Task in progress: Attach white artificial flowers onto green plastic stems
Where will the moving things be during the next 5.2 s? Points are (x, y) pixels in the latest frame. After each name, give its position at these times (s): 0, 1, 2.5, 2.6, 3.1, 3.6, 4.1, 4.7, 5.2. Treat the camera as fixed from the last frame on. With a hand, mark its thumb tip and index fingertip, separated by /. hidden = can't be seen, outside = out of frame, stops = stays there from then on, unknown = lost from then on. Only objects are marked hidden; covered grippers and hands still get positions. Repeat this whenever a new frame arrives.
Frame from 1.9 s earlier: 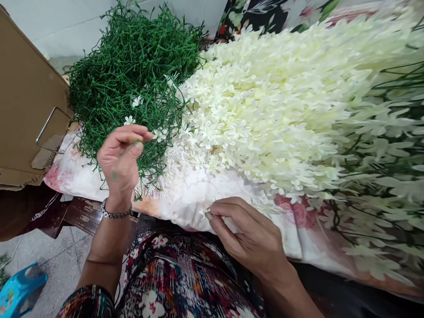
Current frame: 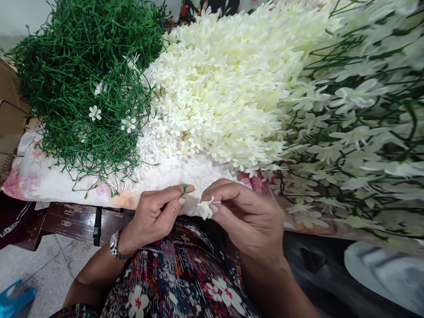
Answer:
green plastic stem: (184, 190) (191, 211) (186, 213) (186, 214) hidden hidden hidden hidden (182, 209)
white artificial flower: (206, 208) (200, 213) (191, 212) (190, 213) (188, 215) (184, 215) (183, 213) (183, 204) (187, 209)
left hand: (183, 202)/(198, 190) (185, 213)/(196, 206) (182, 212)/(183, 223) (182, 213)/(183, 222) (185, 211)/(185, 221) (183, 207)/(183, 220) (181, 206)/(179, 220) (175, 206)/(178, 216) (181, 208)/(185, 219)
right hand: (206, 204)/(209, 206) (206, 208)/(205, 212) (196, 213)/(194, 215) (195, 213)/(195, 216) (194, 215)/(190, 215) (193, 214)/(186, 214) (192, 212)/(184, 212) (198, 209)/(194, 198) (193, 212)/(189, 211)

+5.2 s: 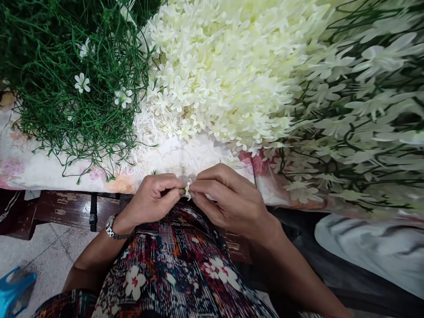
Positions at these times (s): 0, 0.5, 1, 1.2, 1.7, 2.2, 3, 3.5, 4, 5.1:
green plastic stem: (183, 190) (185, 191) (187, 190) (188, 189) (190, 188) (185, 188) (178, 187) (176, 183) (170, 184) (199, 200)
white artificial flower: (188, 190) (190, 191) (189, 189) (189, 189) (195, 189) (192, 184) (216, 189) (205, 189) (199, 191) (218, 222)
left hand: (182, 189)/(186, 200) (180, 189)/(178, 203) (180, 190)/(180, 201) (180, 190)/(181, 201) (184, 188)/(190, 195) (182, 185)/(184, 195) unknown
right hand: (195, 192)/(191, 191) (196, 192)/(192, 194) (197, 191)/(190, 193) (196, 192)/(190, 194) (200, 190)/(195, 189) (197, 187)/(195, 189) (220, 189)/(217, 190) (209, 192)/(207, 189) (206, 192)/(201, 190) (244, 172)/(242, 171)

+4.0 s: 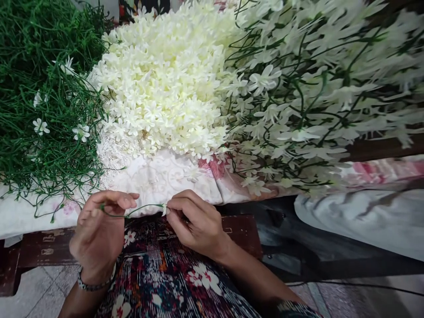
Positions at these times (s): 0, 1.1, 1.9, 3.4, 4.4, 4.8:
green plastic stem: (132, 211) (159, 221) (162, 229) (159, 215) (160, 210) (155, 223)
white artificial flower: (164, 210) (177, 240) (176, 259) (160, 246) (157, 249) (156, 250)
white artificial flower: hidden (193, 185) (161, 206) (162, 217) (162, 212) (160, 207)
left hand: (98, 207)/(118, 199) (149, 199)/(156, 198) (160, 206)/(158, 204) (155, 215)/(166, 217) (154, 211)/(164, 215) (155, 209)/(163, 213)
right hand: (171, 209)/(166, 209) (198, 184)/(195, 184) (166, 208)/(164, 203) (166, 214)/(162, 213) (165, 211)/(162, 210) (163, 210)/(158, 199)

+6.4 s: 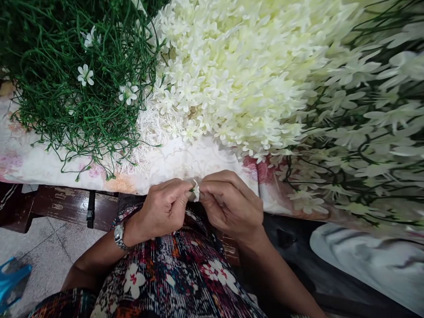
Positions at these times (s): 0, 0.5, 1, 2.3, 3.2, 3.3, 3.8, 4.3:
green plastic stem: (189, 190) (186, 189) (184, 185) (159, 210) (157, 214) (156, 215) (157, 183) (177, 178)
white artificial flower: hidden hidden hidden (155, 225) (142, 233) (142, 233) (162, 217) (195, 187)
white artificial flower: (195, 191) (193, 189) (189, 185) (182, 177) (183, 181) (181, 181) (144, 135) (141, 149)
left hand: (189, 193)/(199, 192) (182, 188)/(190, 193) (181, 184)/(186, 191) (176, 177)/(178, 184) (186, 184)/(184, 190) (188, 184)/(184, 189) (147, 144)/(141, 151) (165, 172)/(161, 170)
right hand: (199, 192)/(197, 191) (200, 193)/(194, 191) (194, 186)/(190, 187) (200, 186)/(199, 175) (192, 186)/(185, 187) (191, 185)/(185, 187) (184, 218)/(172, 200) (197, 192)/(190, 183)

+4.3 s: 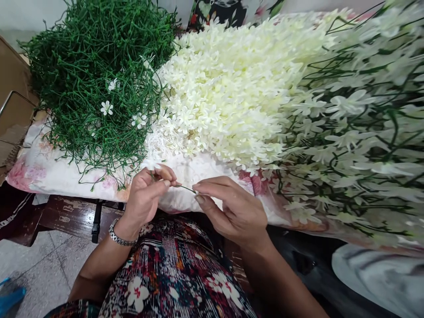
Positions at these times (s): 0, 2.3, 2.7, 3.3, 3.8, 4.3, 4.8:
green plastic stem: hidden hidden hidden (132, 166) (144, 152) (150, 187) (148, 197)
left hand: (172, 182)/(168, 179) (158, 184)/(164, 175) (129, 176)/(134, 171) (108, 177)/(115, 173) (127, 178)/(131, 172) (144, 190)/(154, 187) (151, 191)/(152, 191)

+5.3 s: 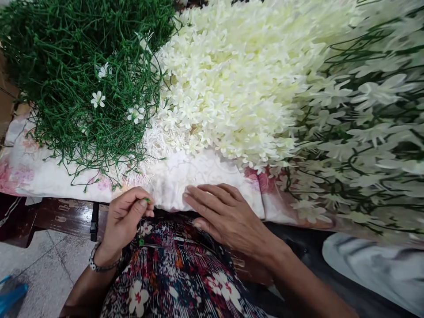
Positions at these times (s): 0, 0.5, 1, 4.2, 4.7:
green plastic stem: (143, 222) (149, 232) (130, 232) (112, 273) (123, 239)
white and pink floral cloth: (185, 178) (185, 178) (185, 178) (182, 200) (185, 184)
left hand: (147, 199)/(153, 204) (154, 207)/(163, 215) (137, 212)/(145, 213) (131, 235)/(125, 244) (132, 211)/(130, 217)
right hand: (194, 215)/(185, 198) (188, 211)/(179, 190) (190, 199)/(184, 184) (207, 240)/(196, 231) (206, 247)/(205, 252)

